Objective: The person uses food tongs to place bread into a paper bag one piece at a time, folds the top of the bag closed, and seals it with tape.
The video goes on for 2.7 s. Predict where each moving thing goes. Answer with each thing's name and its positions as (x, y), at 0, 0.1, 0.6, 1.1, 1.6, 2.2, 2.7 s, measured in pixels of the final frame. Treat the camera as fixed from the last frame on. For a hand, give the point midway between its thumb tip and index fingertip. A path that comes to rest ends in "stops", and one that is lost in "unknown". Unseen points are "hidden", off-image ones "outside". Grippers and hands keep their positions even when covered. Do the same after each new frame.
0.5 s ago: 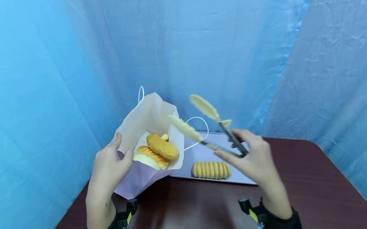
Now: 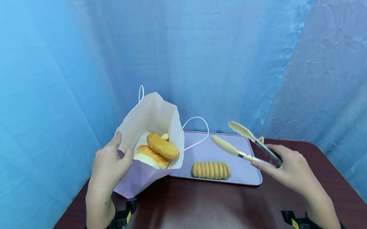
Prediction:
metal tongs with cream tips: (247, 148) (245, 158) (235, 170) (231, 169) (230, 167) (232, 156) hidden
ridged spiral bread roll: (211, 170) (211, 170) (211, 170) (210, 168) (210, 166) (213, 151) hidden
right hand: (258, 155) (256, 163) (243, 170) (239, 169) (238, 168) (242, 160) unknown

